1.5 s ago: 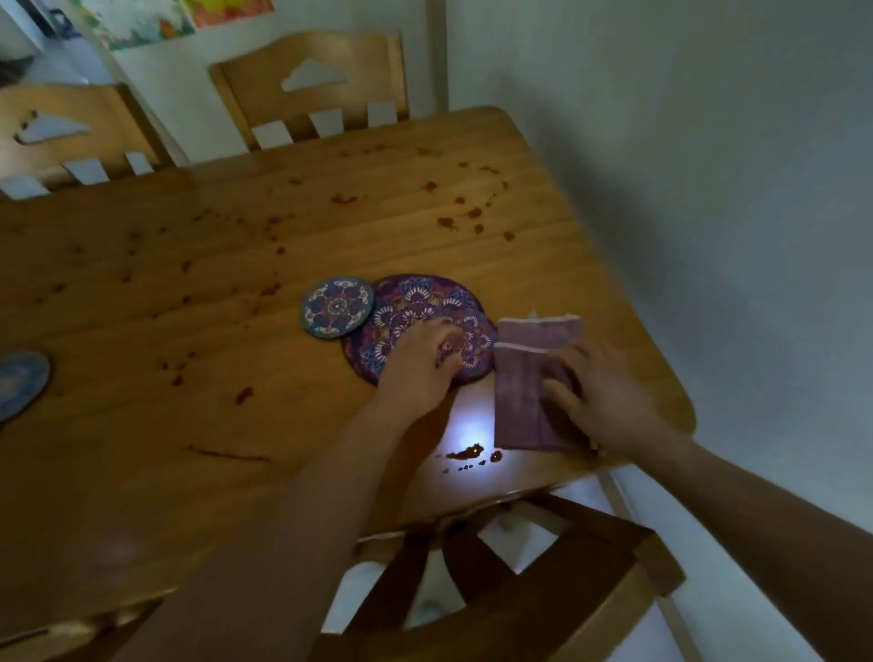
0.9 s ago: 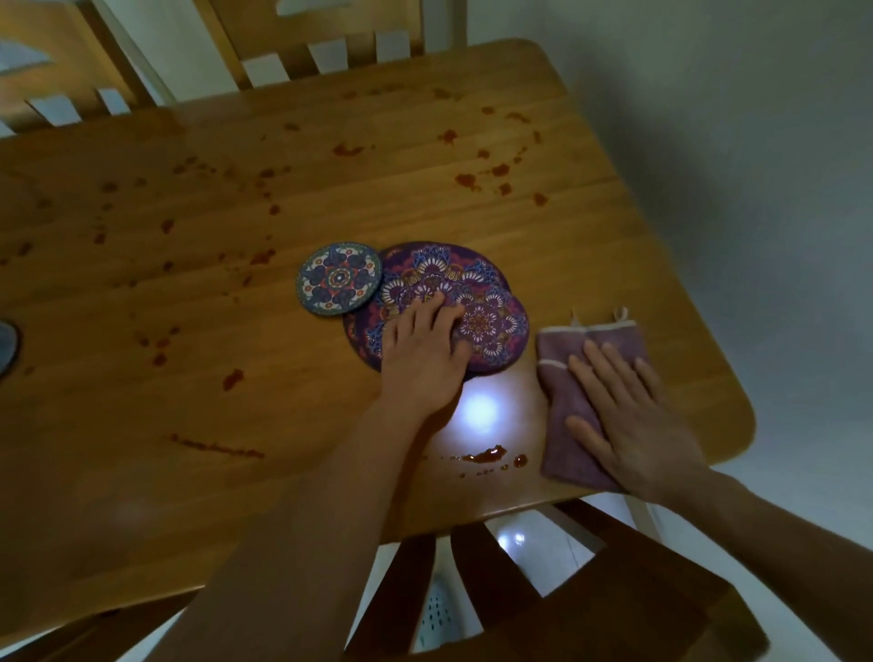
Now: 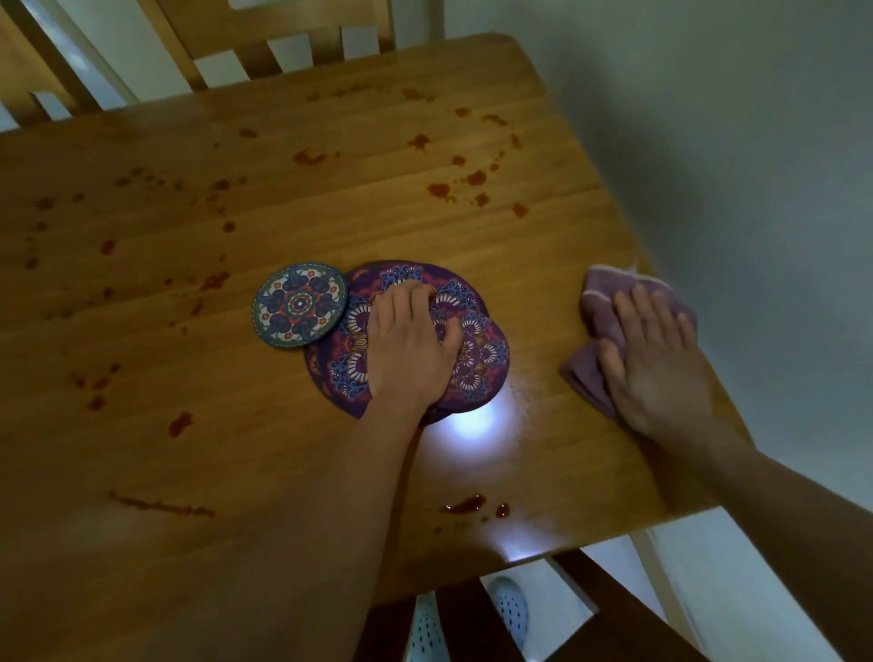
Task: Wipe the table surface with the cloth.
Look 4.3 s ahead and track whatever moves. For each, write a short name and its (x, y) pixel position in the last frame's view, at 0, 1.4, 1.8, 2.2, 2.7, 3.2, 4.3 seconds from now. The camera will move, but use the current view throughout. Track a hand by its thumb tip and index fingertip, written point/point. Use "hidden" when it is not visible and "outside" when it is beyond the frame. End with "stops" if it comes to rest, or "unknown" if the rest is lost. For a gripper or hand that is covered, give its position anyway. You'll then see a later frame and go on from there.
purple cloth with pale trim: (628, 338) (316, 527) (301, 505) (196, 420) (183, 504) (163, 437) (114, 446)
left hand: (451, 316)/(426, 297) (236, 449)/(227, 424) (349, 492)/(311, 444) (228, 397)/(187, 368) (230, 490)/(207, 434) (195, 416)/(163, 376) (126, 440)/(129, 422)
right hand: (611, 338)/(625, 301) (269, 569)/(252, 496) (339, 376)/(330, 332) (339, 378)/(332, 333) (336, 380)/(331, 334) (337, 377)/(338, 331) (136, 484)/(158, 389)

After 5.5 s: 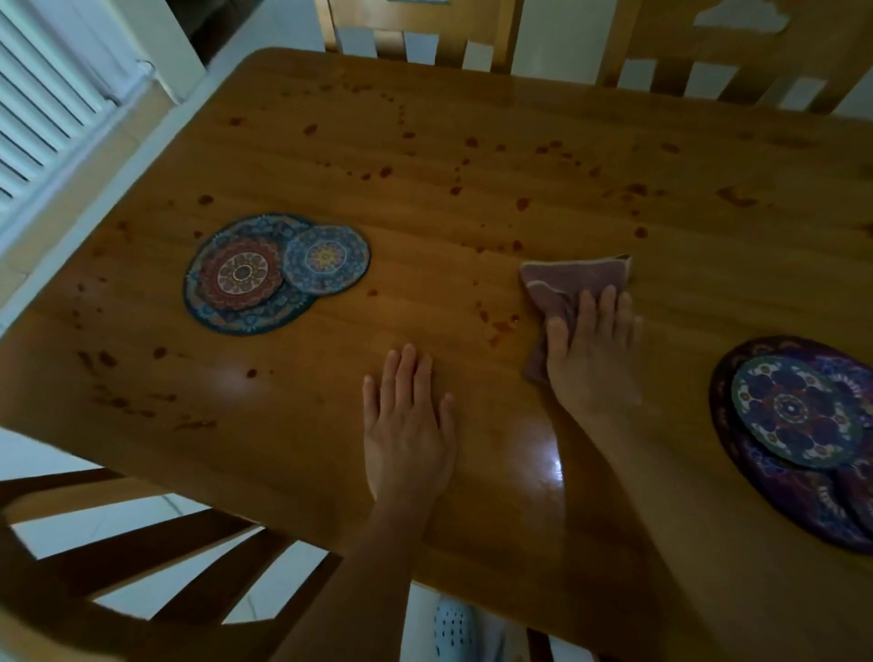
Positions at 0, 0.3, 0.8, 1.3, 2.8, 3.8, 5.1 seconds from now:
purple cloth with pale trim: (573, 311) (449, 320) (556, 428) (568, 378) (591, 382) (480, 252) (558, 322)
left hand: (446, 390)/(421, 355) (438, 383)/(405, 342) (432, 384)/(396, 348) (432, 384)/(413, 362) (422, 393)/(409, 367) (406, 369)/(412, 354) (399, 368)/(402, 362)
right hand: (560, 317)/(593, 290) (437, 343)/(454, 298) (571, 404)/(551, 388) (533, 370)/(552, 336) (555, 377)/(582, 343) (456, 242)/(476, 219) (541, 302)/(552, 283)

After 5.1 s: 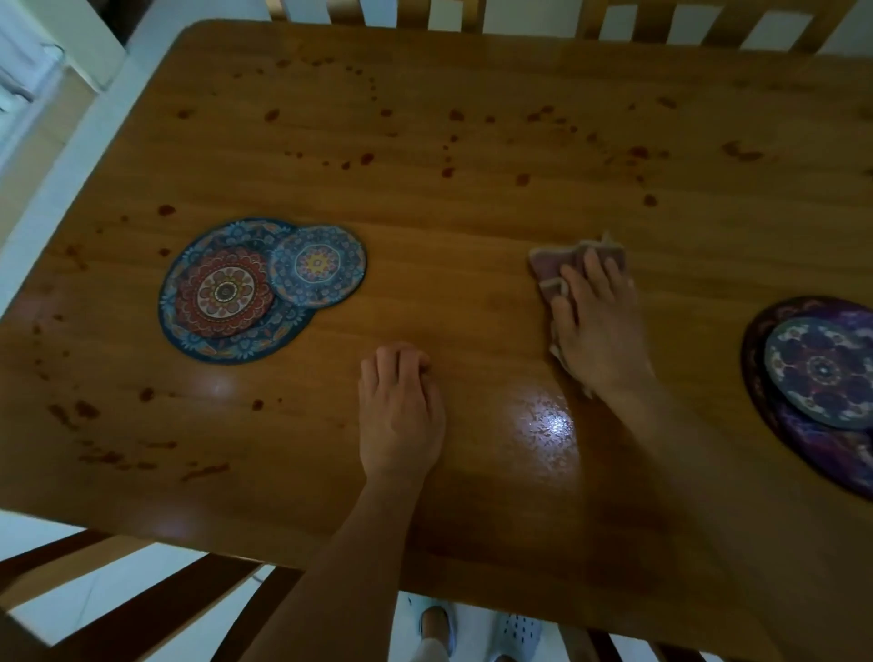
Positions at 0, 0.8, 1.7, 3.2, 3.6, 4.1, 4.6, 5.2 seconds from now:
purple cloth with pale trim: (580, 307) (584, 313) (632, 526) outside outside outside outside outside
large purple patterned round mat: (832, 396) (832, 396) (832, 396) (832, 396) (832, 396) (832, 396) (829, 395) (681, 348)
small teal-rimmed floral coaster: (823, 370) (823, 370) (823, 370) (804, 366) (797, 371) outside (812, 362) (671, 322)
small purple floral coaster: outside outside outside outside outside outside (864, 386) (708, 338)
left hand: (419, 378)/(421, 371) (447, 377)/(433, 353) (592, 428)/(582, 410) (815, 378)/(790, 349) (812, 364)/(801, 327) outside/(851, 359) (840, 382)/(763, 329) (677, 332)/(632, 317)
right hand: (562, 290)/(567, 266) (560, 309)/(572, 278) (625, 575)/(597, 524) outside outside outside outside outside

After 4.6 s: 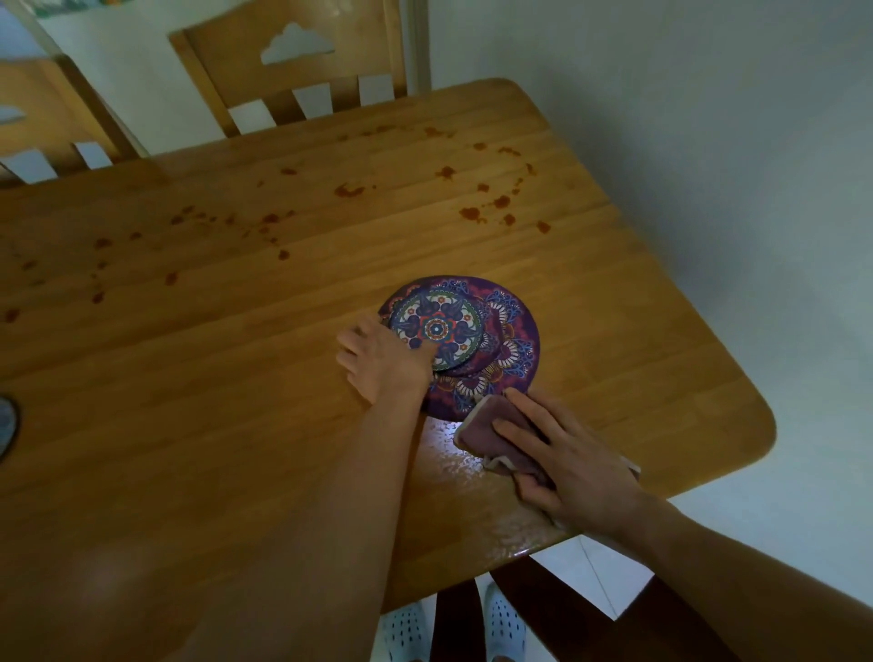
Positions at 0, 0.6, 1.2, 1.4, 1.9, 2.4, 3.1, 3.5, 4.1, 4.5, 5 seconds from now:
purple cloth with pale trim: (516, 441) (592, 358) (448, 393) (462, 335) (368, 323) (540, 345) (670, 376) (470, 463) (283, 459) (168, 511) (44, 516)
large purple patterned round mat: (457, 348) (333, 364) (305, 374) (306, 376) (300, 382) (371, 362) (426, 332) stops
small teal-rimmed floral coaster: (436, 329) (309, 349) (274, 363) (271, 367) (267, 368) (344, 350) (401, 328) stops
small purple floral coaster: (461, 334) (331, 352) (300, 366) (296, 367) (293, 369) (369, 350) (426, 327) (426, 327) (426, 327) (426, 327) hidden
left hand: (432, 342)/(372, 326) (293, 361)/(266, 362) (259, 371)/(237, 371) (261, 371)/(225, 367) (250, 367)/(193, 360) (333, 355)/(274, 343) (327, 428)/(301, 414) (314, 473)/(304, 432) (119, 555)/(111, 494) (111, 559)/(108, 511) outside/(20, 517)
right hand: (517, 475)/(499, 426) (593, 368)/(581, 336) (452, 408)/(437, 377) (461, 335)/(460, 312) (360, 319)/(349, 299) (537, 352)/(529, 318) (656, 374)/(677, 350) (438, 484)/(469, 444) (242, 464)/(284, 421) (157, 540)/(165, 494) (37, 507)/(79, 455)

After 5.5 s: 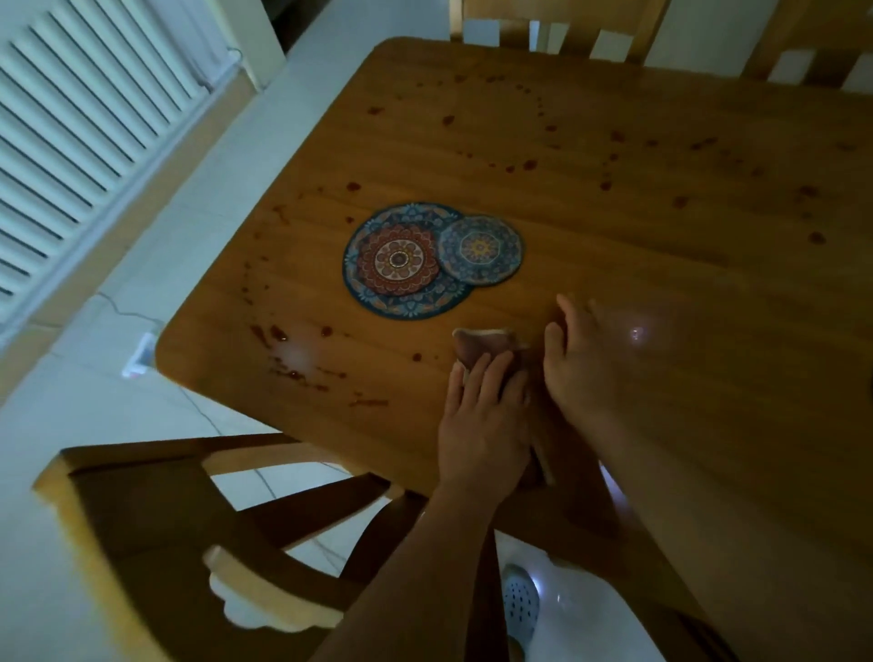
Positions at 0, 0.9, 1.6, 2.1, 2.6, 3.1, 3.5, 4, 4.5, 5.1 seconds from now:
purple cloth with pale trim: (494, 389) (350, 369) (295, 329) (195, 252) (258, 255) (302, 267) (285, 354) (401, 360) (284, 329) (287, 330)
small light blue mandala coaster: (480, 250) (480, 250) (480, 250) (480, 250) (480, 250) (480, 250) (480, 250) (480, 250) (480, 250) (441, 244)
left hand: (523, 407)/(519, 374) (367, 357)/(357, 325) (256, 262)/(279, 248) (141, 172)/(200, 196) (112, 137)/(161, 132) (194, 189)/(213, 188) (287, 221)/(328, 285) (378, 325)/(397, 310) (280, 287)/(259, 250) (328, 331)/(323, 290)
right hand: (556, 322)/(562, 297) (534, 340)/(552, 311) (510, 342)/(530, 310) (212, 266)/(227, 276) (379, 182)/(444, 161) (440, 247)/(444, 264) (309, 239)/(353, 260) (436, 306)/(421, 276) (405, 281)/(413, 281) (457, 266)/(465, 273)

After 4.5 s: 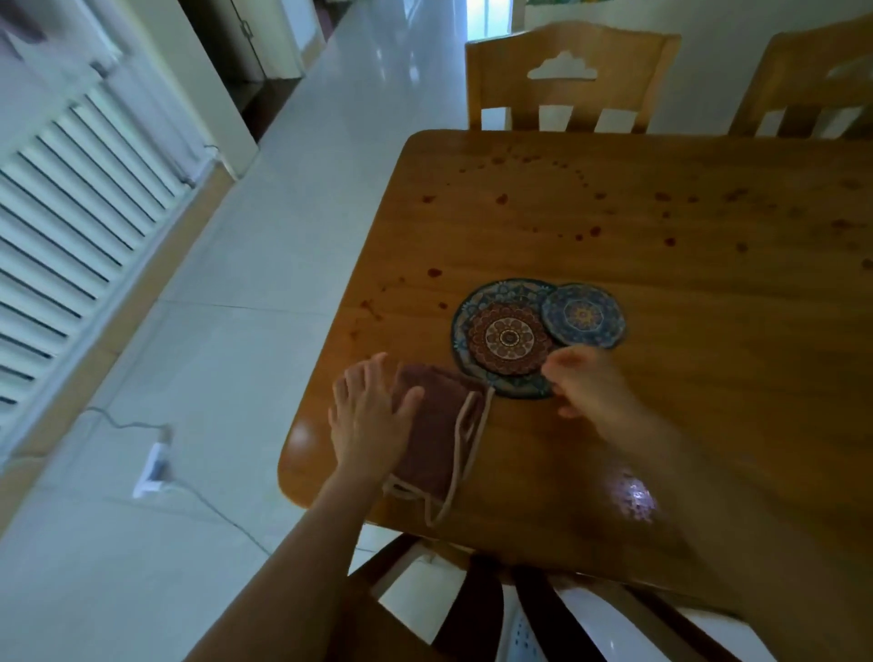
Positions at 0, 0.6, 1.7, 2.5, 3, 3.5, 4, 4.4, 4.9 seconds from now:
purple cloth with pale trim: (430, 430) (424, 430) (424, 436) (416, 395) (379, 312) (416, 367) (486, 278) (447, 387) (458, 369)
large blue patterned round mat: (517, 337) (520, 338) (625, 363) stops
red mandala coaster: (509, 338) (504, 340) (615, 364) stops
small light blue mandala coaster: (582, 317) (543, 316) (655, 341) stops
left hand: (421, 388)/(386, 353) (472, 424)/(445, 381) (473, 433)/(459, 390) (457, 399)/(453, 360) (412, 296)/(393, 275) (445, 389)/(456, 355) (523, 283)/(523, 258) (490, 426)/(497, 377) (455, 334)/(473, 327)
right hand: (545, 362)/(545, 360) (568, 337)/(579, 342) (668, 365)/(729, 355) (504, 368)/(503, 347) (505, 368)/(514, 334) (518, 365)/(536, 355) (519, 363)/(540, 330) (524, 358)/(535, 337) (461, 352)/(475, 341)

